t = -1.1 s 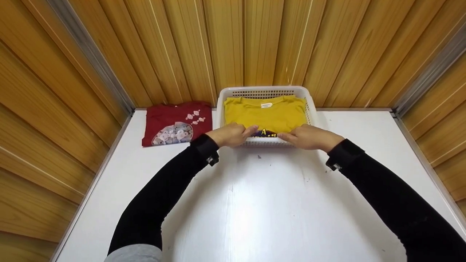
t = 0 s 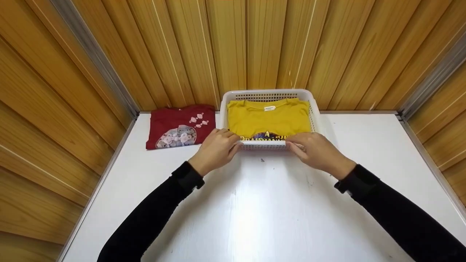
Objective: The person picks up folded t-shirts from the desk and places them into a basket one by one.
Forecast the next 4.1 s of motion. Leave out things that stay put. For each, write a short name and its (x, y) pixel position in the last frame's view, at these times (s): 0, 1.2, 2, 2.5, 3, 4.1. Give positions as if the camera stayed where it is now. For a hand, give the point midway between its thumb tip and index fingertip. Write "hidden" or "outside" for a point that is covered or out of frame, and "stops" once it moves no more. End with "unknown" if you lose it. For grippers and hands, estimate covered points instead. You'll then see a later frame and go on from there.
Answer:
folded red t-shirt with floral print: (181, 127) (182, 126) (178, 158) (181, 163) (182, 163) (238, 181)
left hand: (244, 145) (196, 131) (193, 170) (190, 170) (171, 159) (223, 175)
right hand: (290, 146) (307, 169) (297, 175) (248, 176) (207, 167) (271, 192)

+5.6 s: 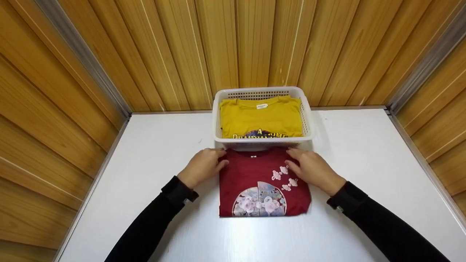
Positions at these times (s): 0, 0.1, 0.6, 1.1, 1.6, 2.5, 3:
folded red t-shirt with floral print: (263, 182) (263, 182) (263, 182) (263, 182) (263, 183) (262, 169) (261, 144)
left hand: (232, 162) (228, 161) (232, 159) (234, 161) (234, 159) (230, 151) (228, 135)
right hand: (290, 160) (290, 157) (291, 161) (292, 160) (293, 157) (301, 145) (309, 129)

